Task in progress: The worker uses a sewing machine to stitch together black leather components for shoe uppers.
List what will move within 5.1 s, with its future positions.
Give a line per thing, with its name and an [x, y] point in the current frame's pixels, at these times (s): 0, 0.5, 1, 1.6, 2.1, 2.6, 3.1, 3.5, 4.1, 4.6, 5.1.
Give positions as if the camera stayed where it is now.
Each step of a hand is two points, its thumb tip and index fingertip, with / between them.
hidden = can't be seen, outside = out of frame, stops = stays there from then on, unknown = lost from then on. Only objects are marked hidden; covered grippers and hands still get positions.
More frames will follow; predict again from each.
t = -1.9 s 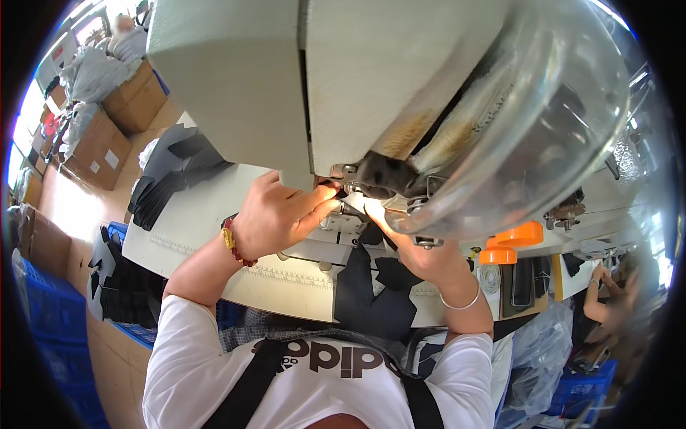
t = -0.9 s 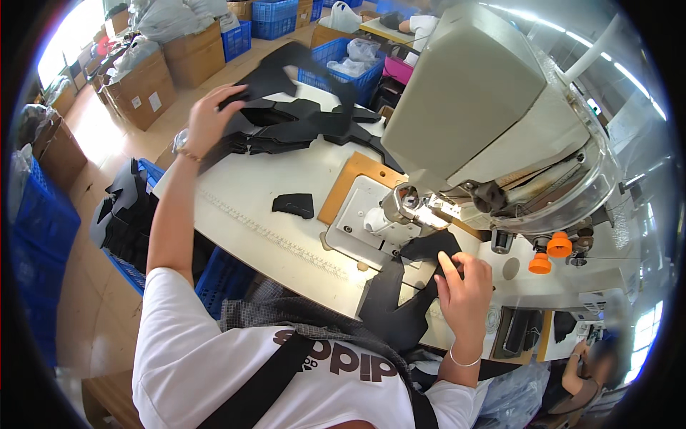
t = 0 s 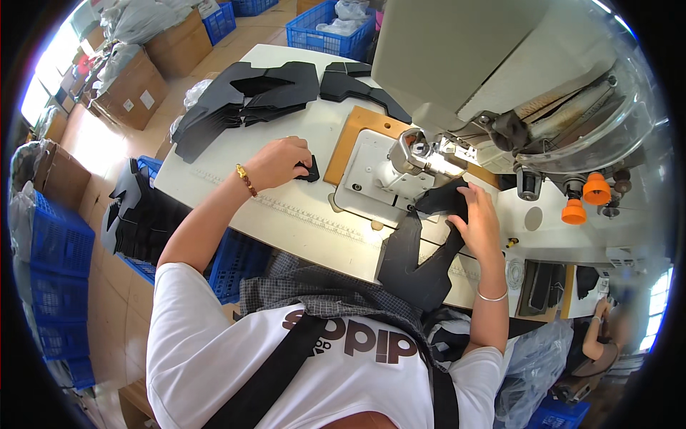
black leather shoe upper: [420, 279] [423, 270] [467, 270] [433, 210] [436, 220] stops
small black leather patch: [310, 169] [307, 169] [310, 171] [395, 173] [417, 176] [423, 176] [422, 175] [424, 173] [419, 175] stops
left hand: [305, 172]/[305, 166] [303, 177]/[297, 173] [301, 170]/[298, 172] [377, 174]/[393, 161] [391, 202]/[413, 180] [398, 198]/[415, 176] [398, 197]/[413, 177] [399, 197]/[413, 179] [392, 195]/[416, 174] [386, 195]/[411, 177] [386, 192]/[408, 175]
right hand: [452, 218]/[463, 188] [463, 218]/[477, 187] [463, 255]/[485, 228] [449, 223]/[443, 192] [450, 220]/[439, 196] [446, 218]/[442, 196] [445, 221]/[442, 198] [445, 223]/[442, 199] [447, 221]/[440, 200] [445, 220]/[438, 198] [449, 210]/[436, 181]

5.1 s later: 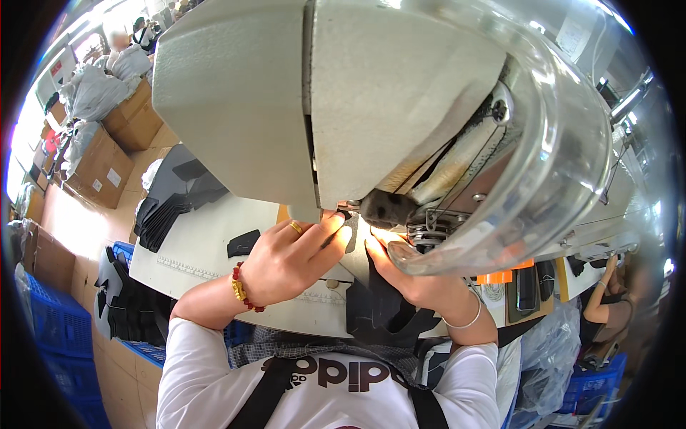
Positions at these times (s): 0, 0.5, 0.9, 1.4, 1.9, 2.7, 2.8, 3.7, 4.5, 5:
black leather shoe upper: [375, 273] [364, 272] [514, 324] [505, 327] [367, 296] [381, 275] [385, 272] [380, 235] [392, 258] [370, 244]
left hand: [320, 259]/[336, 240] [323, 253]/[335, 239] [314, 244]/[331, 228] [306, 233]/[328, 219] [321, 241]/[340, 227] [313, 247]/[332, 237] [314, 245]/[334, 234] [321, 230]/[330, 217] [320, 215]/[320, 194] [311, 167]/[318, 141]
right hand: [390, 260]/[368, 237] [388, 259]/[369, 239] [373, 267]/[370, 255] [370, 258]/[370, 243] [388, 272]/[376, 255] [380, 259]/[355, 241] [385, 257]/[358, 238] [390, 250]/[384, 234] [381, 270]/[376, 239] [393, 251]/[399, 220]

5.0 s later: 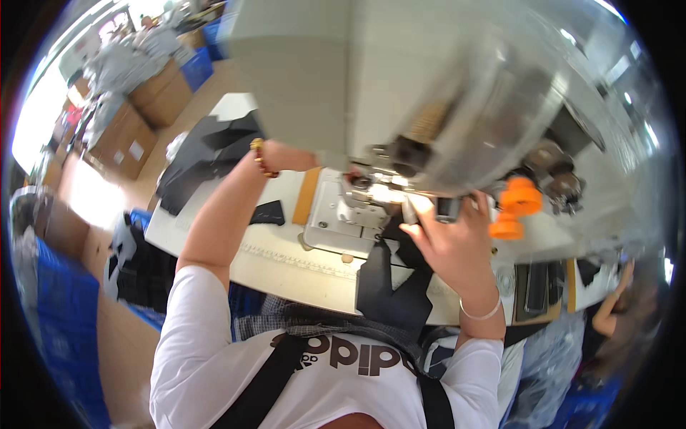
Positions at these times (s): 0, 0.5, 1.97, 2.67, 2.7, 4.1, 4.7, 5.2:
black leather shoe upper: [391, 196] [203, 116] [201, 146] stops
black leather shoe upper: [394, 300] [394, 300] [401, 301] [382, 250] [384, 248] [389, 253] stops
small black leather patch: [268, 213] [268, 213] [279, 215] [354, 209] [359, 212] [369, 206] stops
left hand: [338, 142]/[346, 118] [192, 145]/[185, 129] [272, 211]/[277, 208] [329, 215]/[335, 201] [341, 222]/[349, 206] [355, 237]/[366, 213] [351, 234]/[364, 212] [347, 235]/[363, 211]
right hand: [410, 228]/[418, 197] [426, 267]/[431, 239] [452, 241]/[454, 208] [395, 246]/[381, 224] [396, 244]/[382, 219] [408, 254]/[397, 228] [407, 250]/[397, 226] [403, 249]/[392, 229]

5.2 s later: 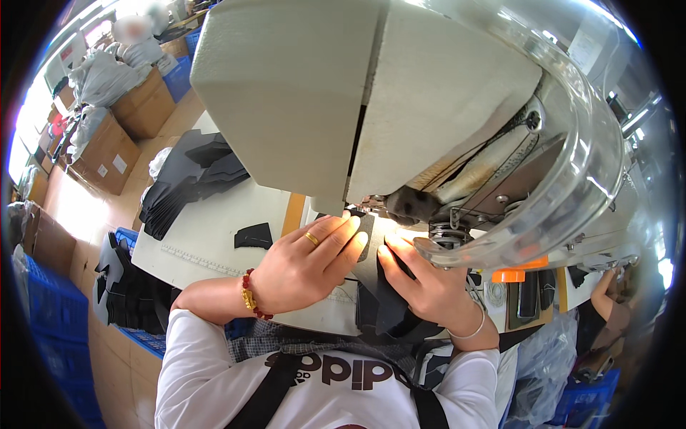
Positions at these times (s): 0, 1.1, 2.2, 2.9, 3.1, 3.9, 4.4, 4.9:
black leather shoe upper: [381, 279] [377, 274] [388, 276] [388, 270] [387, 271] [377, 247] [376, 243] [369, 228]
left hand: [339, 263]/[354, 239] [332, 256]/[350, 236] [340, 249]/[355, 229] [337, 246]/[354, 225] [335, 243]/[354, 221] [319, 244]/[347, 235] [317, 234]/[353, 221] [333, 225]/[346, 213]
right hand: [396, 274]/[384, 256] [395, 269]/[380, 250] [400, 260]/[379, 243] [401, 258]/[385, 236] [404, 256]/[388, 234] [396, 274]/[385, 268] [392, 263]/[387, 254] [398, 260]/[394, 240]

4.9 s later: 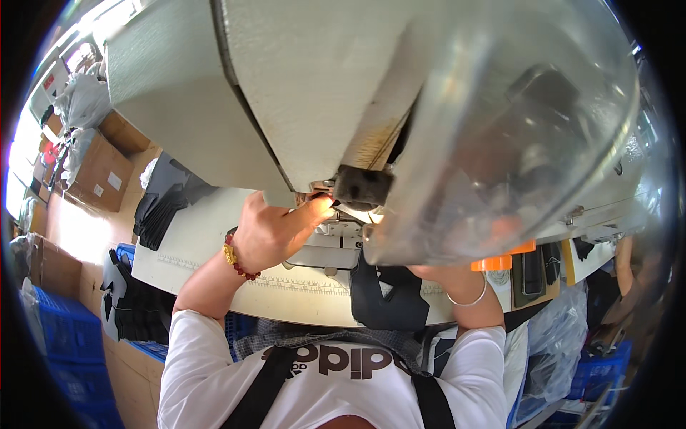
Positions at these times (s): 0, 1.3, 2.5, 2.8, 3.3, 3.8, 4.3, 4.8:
black leather shoe upper: [354, 214] [363, 203] [165, 179] stops
black leather shoe upper: [388, 306] [388, 306] [388, 306] [388, 306] [453, 263] [385, 269] [349, 244] [371, 258]
small black leather patch: [239, 236] [239, 236] [239, 236] [247, 241] [246, 241] [250, 238] [234, 201] [340, 227]
left hand: [315, 215]/[326, 201] [309, 146]/[314, 126] [244, 236]/[247, 218] [254, 243]/[255, 230] [253, 242]/[255, 232] [246, 239]/[251, 232] [231, 197]/[237, 191] [328, 248]/[335, 227]
right hand: [387, 246]/[380, 225] [399, 224]/[400, 212] [406, 231]/[405, 201] [419, 228]/[407, 192] [455, 260]/[471, 222] [410, 290]/[395, 276] [380, 256]/[352, 236] [395, 252]/[379, 230]

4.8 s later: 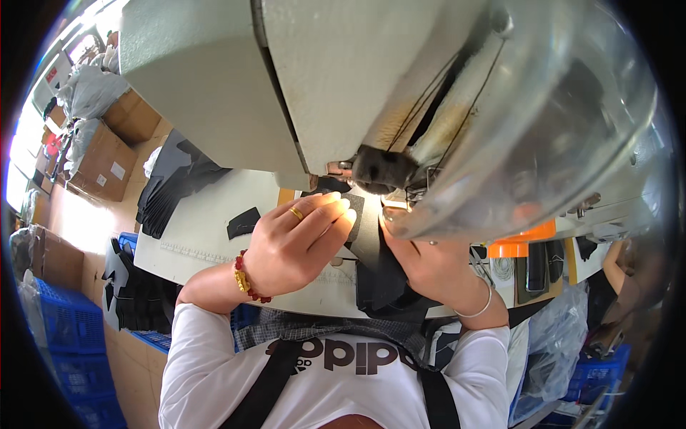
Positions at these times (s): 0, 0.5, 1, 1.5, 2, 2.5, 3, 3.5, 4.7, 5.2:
black leather shoe upper: [377, 249] [376, 261] [380, 258] [383, 257] [377, 259] [375, 255] [374, 253] [380, 254] [371, 223] [369, 221]
small black leather patch: [353, 214] [350, 211] [349, 206] [348, 205] [348, 206] [349, 205] [349, 207] [350, 207] [348, 203] [349, 198]
left hand: [335, 237]/[344, 216] [330, 248]/[343, 222] [336, 245]/[344, 220] [333, 245]/[347, 216] [333, 245]/[345, 215] [330, 241]/[345, 213] [329, 232]/[342, 208] [331, 231]/[342, 208] [321, 231]/[336, 211] [322, 225]/[340, 207]
right hand: [403, 243]/[388, 220] [386, 252]/[374, 239] [385, 252]/[379, 242] [388, 255]/[379, 242] [389, 252]/[376, 243] [387, 254]/[372, 239] [390, 246]/[376, 233] [391, 244]/[376, 225] [389, 247]/[377, 243] [392, 240]/[380, 233]

